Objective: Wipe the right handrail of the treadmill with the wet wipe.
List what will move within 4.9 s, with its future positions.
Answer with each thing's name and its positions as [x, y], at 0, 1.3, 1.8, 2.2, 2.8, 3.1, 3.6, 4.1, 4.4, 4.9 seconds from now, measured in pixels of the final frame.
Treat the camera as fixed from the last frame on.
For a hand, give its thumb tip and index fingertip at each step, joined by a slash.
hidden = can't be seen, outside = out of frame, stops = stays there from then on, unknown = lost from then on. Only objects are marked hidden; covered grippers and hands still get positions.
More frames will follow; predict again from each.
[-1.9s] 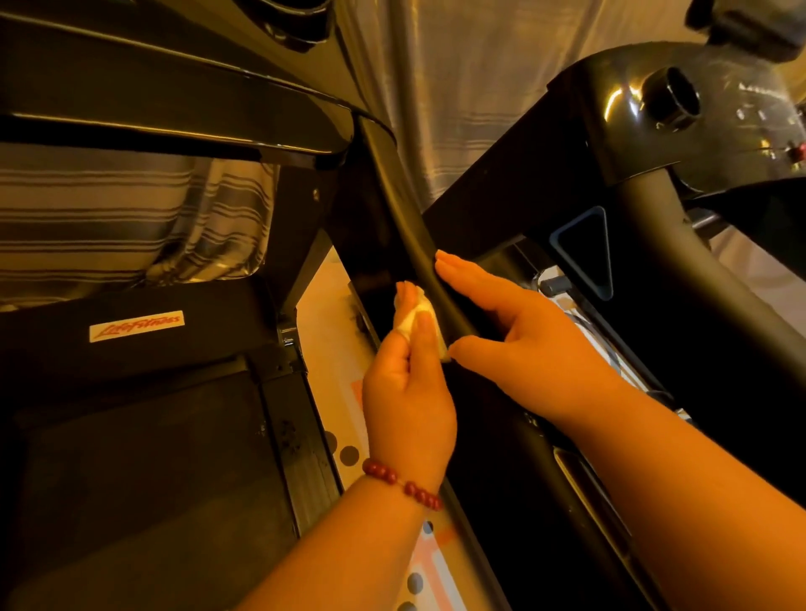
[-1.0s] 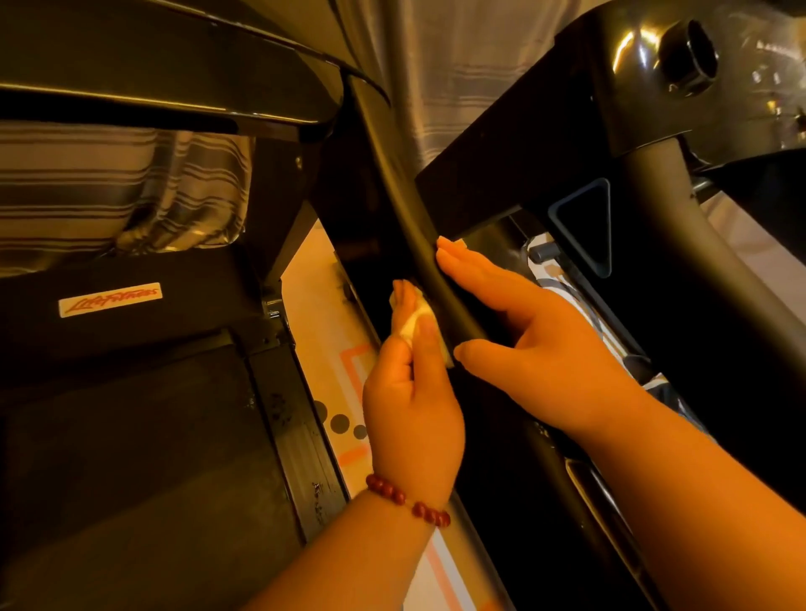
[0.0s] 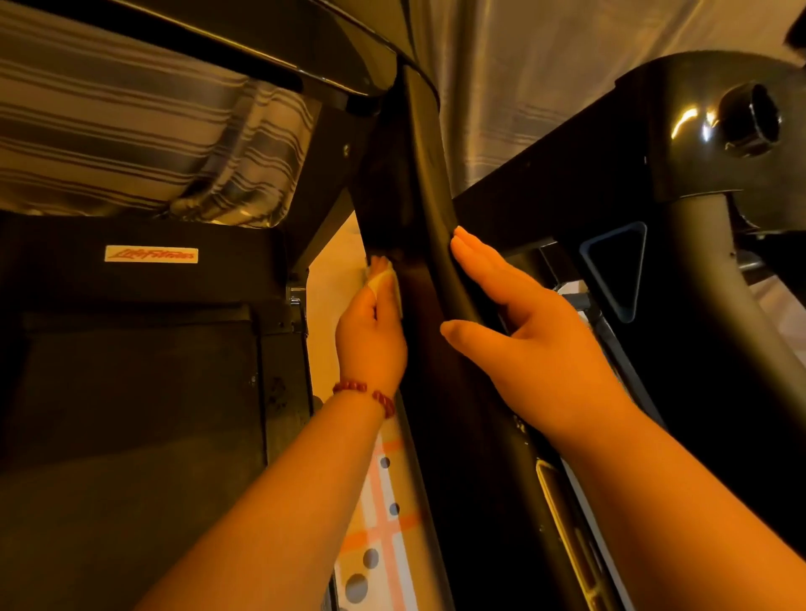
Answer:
white wet wipe: [383, 281] [411, 285] [448, 386] [456, 392] [429, 353] [460, 414] [411, 359] [396, 358] [396, 368] [448, 394]
left hand: [384, 274]/[390, 270] [413, 277]/[412, 242] [465, 388]/[456, 328] [469, 388]/[457, 332] [437, 344]/[431, 296] [473, 411]/[468, 354] [416, 354]/[411, 321] [401, 357]/[399, 333] [400, 364]/[405, 347] [456, 400]/[442, 347]
right hand: [444, 324]/[456, 224] [461, 355]/[467, 253] [461, 369]/[471, 264] [472, 442]/[478, 298] [482, 497]/[501, 351] [492, 507]/[509, 354] [484, 493]/[507, 353] [492, 505]/[514, 354] [490, 505]/[512, 352] outside/[553, 433]

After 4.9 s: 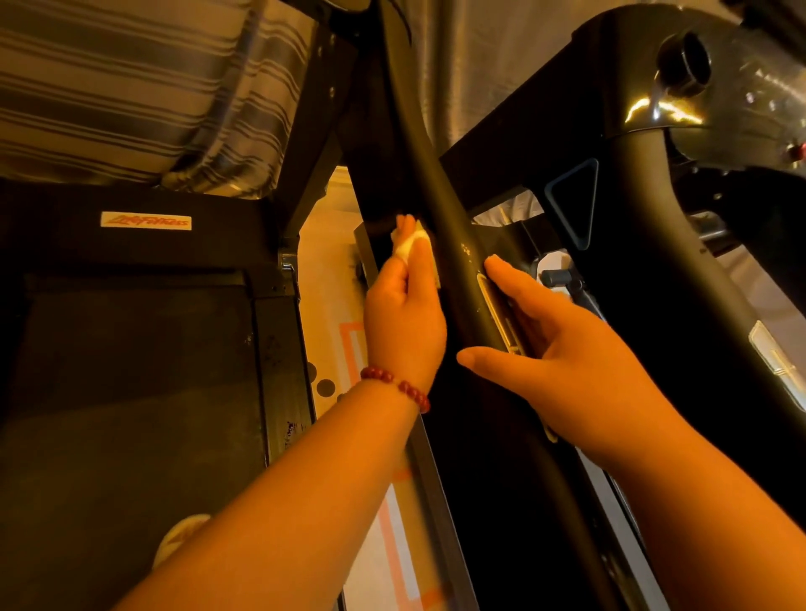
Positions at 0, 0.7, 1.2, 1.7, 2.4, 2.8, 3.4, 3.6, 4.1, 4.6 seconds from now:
white wet wipe: [413, 243] [443, 317] [433, 312] [422, 305] [393, 315] [403, 322] [469, 417] [464, 358] [450, 375] [427, 378]
left hand: [418, 240]/[409, 211] [456, 306]/[456, 275] [446, 301]/[447, 267] [432, 293]/[425, 259] [396, 308]/[399, 295] [406, 313]/[409, 298] [487, 419]/[474, 356] [481, 371]/[457, 306] [461, 383]/[446, 335] [436, 373]/[423, 334]
right hand: [456, 356]/[485, 243] [465, 346]/[500, 245] [460, 360]/[493, 245] [464, 395]/[501, 269] [468, 403]/[500, 272] [468, 414]/[500, 278] [495, 485]/[521, 317] [497, 485]/[523, 317] [501, 483]/[523, 318] [503, 485]/[528, 319]

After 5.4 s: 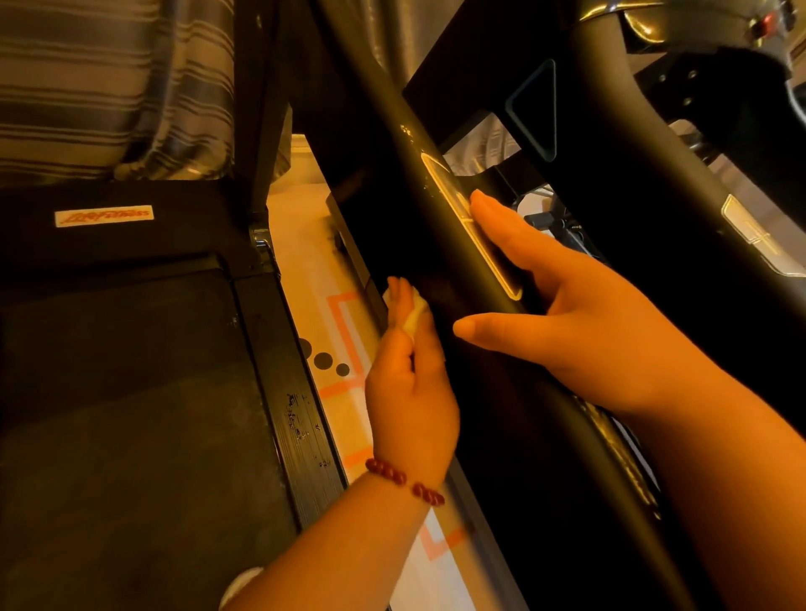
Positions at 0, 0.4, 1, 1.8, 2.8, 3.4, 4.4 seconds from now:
white wet wipe: [413, 314] [427, 333] [380, 274] [430, 278] [509, 415] [490, 381] [447, 385]
left hand: [425, 307]/[404, 265] [437, 327]/[421, 279] [389, 266]/[392, 248] [442, 280]/[414, 227] [529, 412]/[509, 340] [514, 394]/[485, 322] [463, 379]/[447, 334]
right hand: [457, 327]/[475, 174] [473, 347]/[483, 191] [478, 367]/[491, 217] [481, 368]/[495, 217] [530, 434]/[540, 271] [535, 442]/[546, 276] [576, 518]/[571, 324]

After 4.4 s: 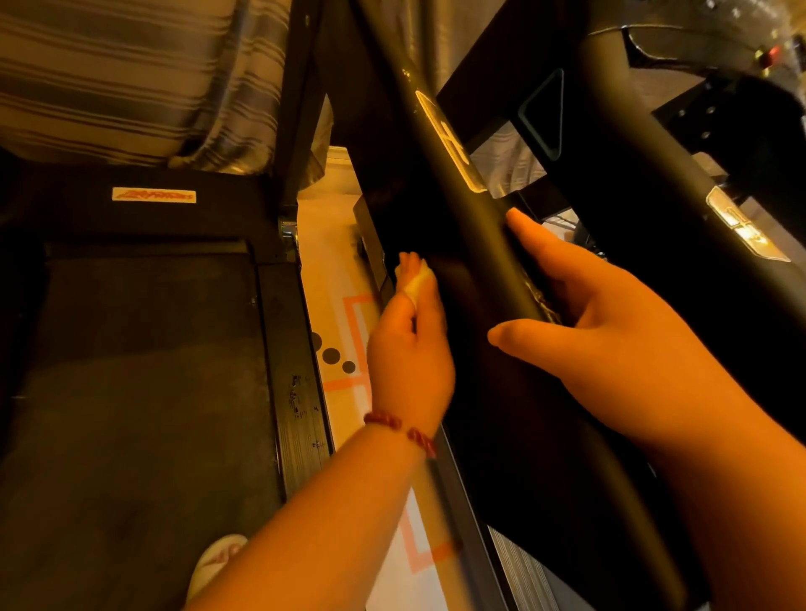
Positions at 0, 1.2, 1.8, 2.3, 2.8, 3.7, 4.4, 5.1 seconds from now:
white wet wipe: [417, 282] [419, 325] [457, 347] [512, 404] [513, 379] [481, 422] [568, 522] [649, 586]
left hand: [429, 272]/[421, 241] [427, 317]/[423, 288] [472, 350]/[457, 300] [539, 412]/[511, 332] [541, 388]/[517, 313] [507, 442]/[485, 378] [608, 562]/[559, 451] outside/[682, 501]
right hand: [493, 335]/[505, 186] [525, 415]/[534, 232] [554, 468]/[576, 274] [566, 480]/[590, 290] [581, 478]/[608, 300] [639, 541]/[676, 435] [690, 547]/[680, 446] [726, 543]/[670, 453]

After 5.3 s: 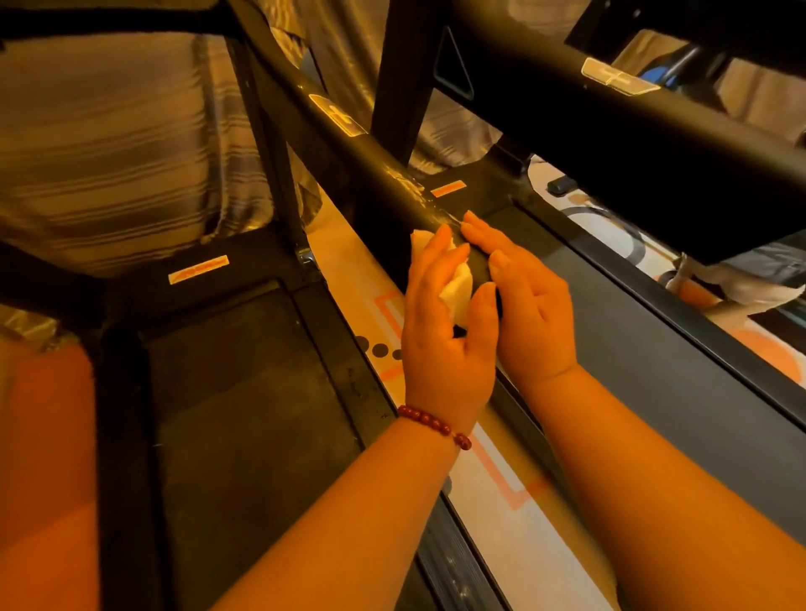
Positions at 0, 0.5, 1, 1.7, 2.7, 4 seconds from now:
white wet wipe: [451, 281] [454, 285] [478, 317] [584, 428] [494, 319] [483, 327]
left hand: [487, 275]/[467, 238] [489, 285]/[474, 243] [485, 299]/[490, 270] [613, 421]/[565, 380] [479, 300]/[494, 262] [462, 328]/[491, 276]
right hand: [501, 248]/[472, 221] [504, 251]/[480, 221] [518, 269]/[493, 226] [597, 392]/[578, 382] [499, 322]/[504, 283] [480, 328]/[515, 299]

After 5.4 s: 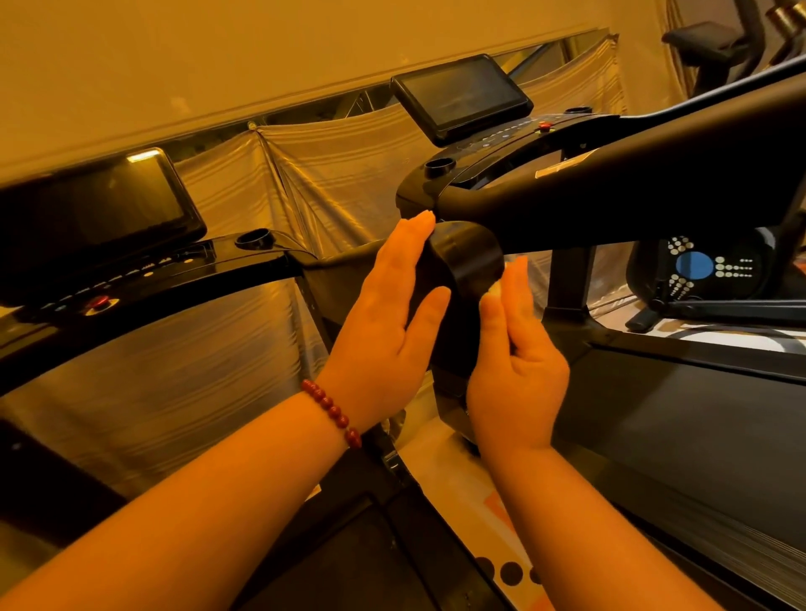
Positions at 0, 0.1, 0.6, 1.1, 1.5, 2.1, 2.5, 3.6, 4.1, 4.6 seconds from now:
white wet wipe: [495, 291] [486, 267] [479, 331] [499, 274] [490, 242] [455, 215] [429, 221] [402, 223] [410, 229] [391, 230]
left hand: [445, 288]/[429, 216] [449, 291]/[426, 216] [437, 288]/[426, 221] [449, 277]/[427, 219] [435, 250]/[425, 211] [419, 226]/[393, 217] [423, 203]/[396, 221] [407, 242]/[395, 223] [409, 213]/[400, 219] [418, 242]/[396, 228]
right hand: [489, 297]/[522, 254] [480, 279]/[520, 234] [479, 342]/[502, 297] [504, 282]/[526, 235] [499, 217]/[463, 199] [457, 202]/[422, 193] [436, 216]/[400, 213] [398, 221]/[372, 219] [406, 226]/[378, 227] [386, 223]/[363, 221]

